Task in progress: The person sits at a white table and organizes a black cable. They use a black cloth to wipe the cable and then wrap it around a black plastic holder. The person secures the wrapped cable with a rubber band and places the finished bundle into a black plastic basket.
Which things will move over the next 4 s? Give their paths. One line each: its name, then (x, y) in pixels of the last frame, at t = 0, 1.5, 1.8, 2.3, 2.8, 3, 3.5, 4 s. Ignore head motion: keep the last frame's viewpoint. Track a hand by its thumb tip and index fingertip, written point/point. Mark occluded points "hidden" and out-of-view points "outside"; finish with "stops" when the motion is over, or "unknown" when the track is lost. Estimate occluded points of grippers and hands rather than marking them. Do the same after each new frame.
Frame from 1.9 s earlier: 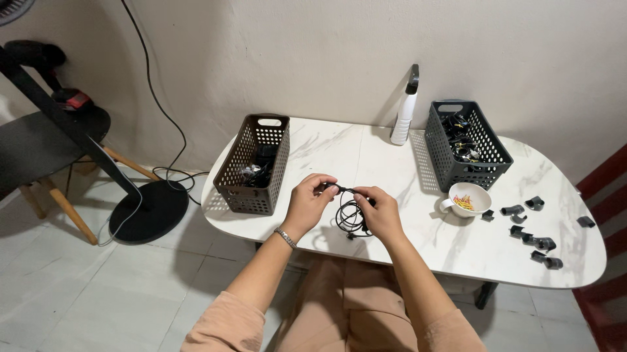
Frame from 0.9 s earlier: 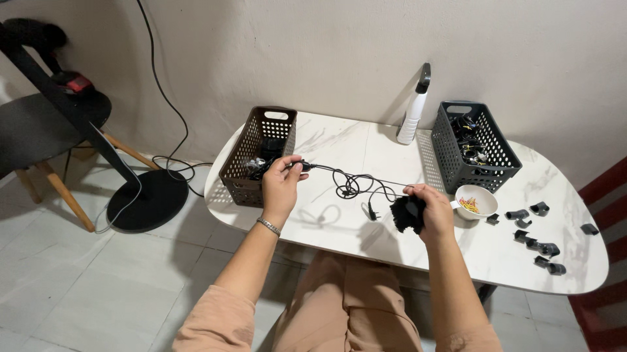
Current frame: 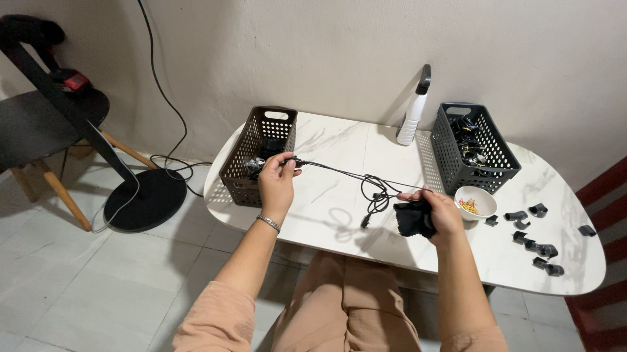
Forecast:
black cable: (372, 188) (344, 202) (354, 205) (359, 198) (397, 177) (385, 165) (366, 153) (359, 162)
black cloth: (413, 218) (403, 227) (383, 219) (447, 212) (516, 224) (512, 231) (444, 256) (412, 241)
left hand: (293, 161)/(294, 156) (324, 166)/(325, 156) (359, 183)/(353, 156) (354, 192)/(358, 199) (351, 178)/(350, 179) (352, 161)/(351, 161) (344, 115)/(347, 112) (350, 116)/(353, 101)
right hand: (425, 188)/(418, 199) (387, 195)/(391, 180) (368, 181)/(365, 187) (465, 166)/(457, 172) (548, 178)/(536, 181) (533, 189)/(523, 191) (439, 230)/(438, 224) (401, 216)/(396, 208)

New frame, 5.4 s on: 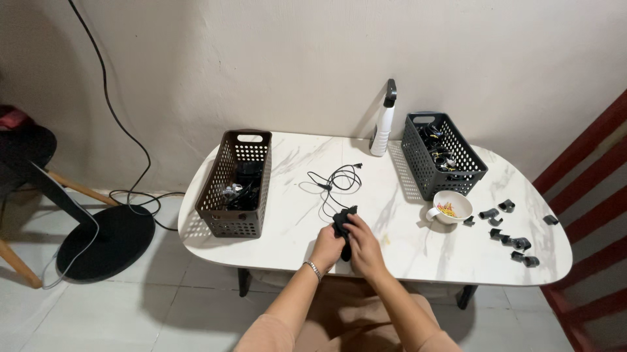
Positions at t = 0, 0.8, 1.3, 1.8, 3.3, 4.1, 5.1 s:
black cable: (337, 184) (347, 182) (346, 183) (349, 183) stops
black cloth: (344, 225) (358, 226) (358, 229) (362, 224) (368, 224) (362, 224) (377, 221)
right hand: (353, 236)/(346, 225) (364, 218)/(358, 220) (363, 223)/(358, 223) (365, 220)/(359, 219) (369, 219)/(364, 218) (362, 224)/(358, 222) (376, 216)/(371, 214)

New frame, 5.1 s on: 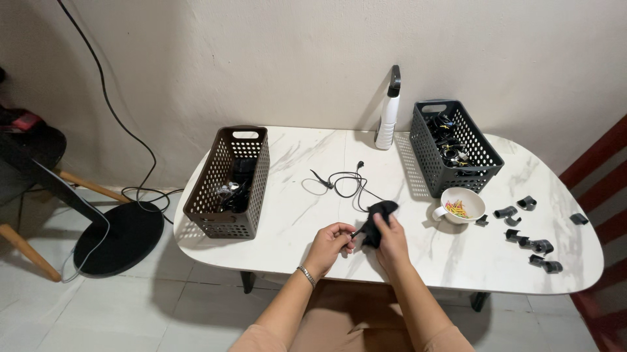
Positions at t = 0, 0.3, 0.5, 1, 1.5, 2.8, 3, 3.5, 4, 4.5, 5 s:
black cable: (347, 185) (346, 185) (346, 186) (346, 185) (332, 195) (353, 183) stops
black cloth: (377, 221) (374, 220) (359, 227) (365, 224) (371, 223) (383, 163) (381, 181) (362, 234) (363, 229) (366, 221) (361, 228)
left hand: (348, 235)/(355, 232) (348, 236)/(354, 232) (348, 235)/(352, 231) (352, 238)/(355, 231) (298, 212)/(304, 207) (344, 220)/(344, 225) (342, 220)/(343, 223) (347, 224)/(347, 227) (351, 230)/(350, 235) (351, 231)/(351, 235) (351, 234)/(346, 239)
right hand: (376, 216)/(371, 213) (376, 215)/(372, 214) (357, 227)/(355, 227) (365, 221)/(363, 219) (368, 218)/(366, 216) (386, 155)/(387, 155) (385, 172)/(384, 176) (362, 218)/(358, 225) (360, 221)/(359, 223) (375, 215)/(368, 215) (361, 226)/(357, 226)

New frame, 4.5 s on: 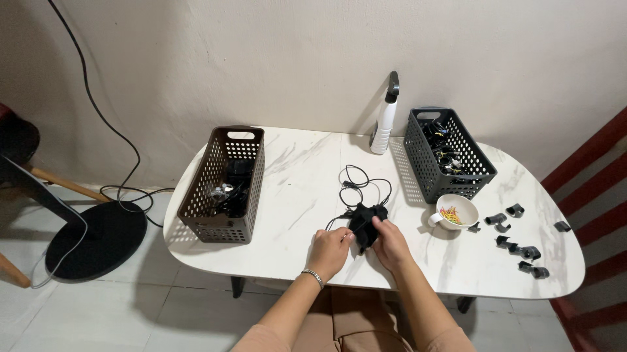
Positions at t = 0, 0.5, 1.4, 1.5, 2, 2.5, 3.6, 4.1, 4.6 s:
black cable: (359, 190) (356, 189) (355, 193) (350, 199) (338, 203) (342, 201) (345, 211) (343, 213) (321, 210)
black cloth: (365, 225) (360, 231) (366, 227) (366, 227) (365, 229) (378, 223) (374, 220) (391, 226) (381, 229)
left hand: (352, 235)/(351, 239) (351, 238)/(346, 243) (332, 231)/(329, 238) (319, 224)/(316, 228) (332, 225)/(338, 214) (351, 228)/(354, 223) (347, 229)/(351, 225) (312, 210)/(315, 209) (348, 237)/(353, 235)
right hand: (374, 218)/(367, 218) (360, 230)/(355, 229) (373, 221)/(367, 219) (373, 221)/(367, 218) (369, 224)/(366, 220) (388, 215)/(382, 211) (379, 213)/(376, 211) (399, 219)/(394, 216) (384, 223)/(380, 220)

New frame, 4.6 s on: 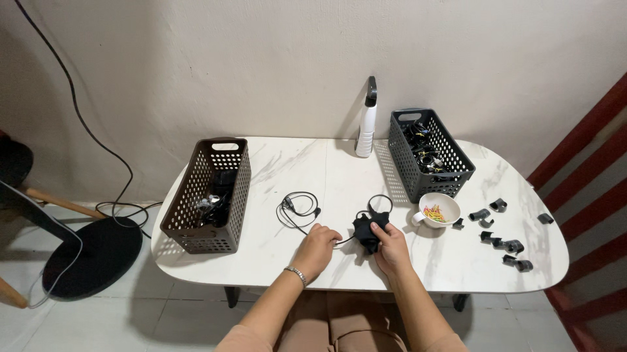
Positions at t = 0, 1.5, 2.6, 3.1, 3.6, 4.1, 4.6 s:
black cable: (309, 215) (296, 206) (296, 212) stops
black cloth: (369, 231) (365, 233) (379, 211) (377, 206) (387, 214) (359, 252) (366, 241)
left hand: (335, 241)/(340, 239) (287, 231)/(295, 226) (332, 238)/(335, 241) (333, 241)/(335, 244) (329, 225)/(325, 217) (327, 224)/(337, 223) (326, 224)/(335, 224)
right hand: (373, 225)/(369, 222) (367, 228)/(366, 223) (386, 200)/(383, 205) (388, 190)/(382, 193) (391, 209)/(386, 207) (357, 253)/(353, 244) (376, 241)/(370, 233)

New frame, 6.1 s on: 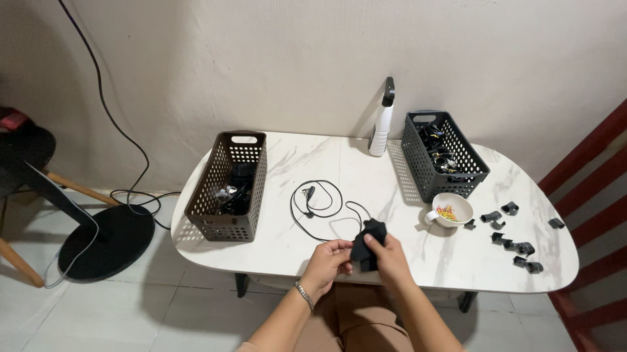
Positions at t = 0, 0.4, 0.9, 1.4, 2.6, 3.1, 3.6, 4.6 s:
black cloth: (367, 245) (365, 248) (380, 239) (396, 231) (364, 255) (370, 255) (372, 259) (376, 257)
left hand: (351, 248)/(355, 246) (350, 249)/(353, 247) (354, 253)/(356, 250) (354, 254)/(356, 252) (351, 256)/(353, 252) (354, 258)/(355, 254) (355, 257)/(356, 254) (360, 261)/(363, 249)
right hand: (368, 237)/(364, 237) (365, 238)/(361, 238) (379, 229)/(375, 229) (392, 221)/(388, 221) (358, 252)/(356, 250) (366, 250)/(363, 247) (371, 252)/(366, 250) (373, 252)/(370, 250)

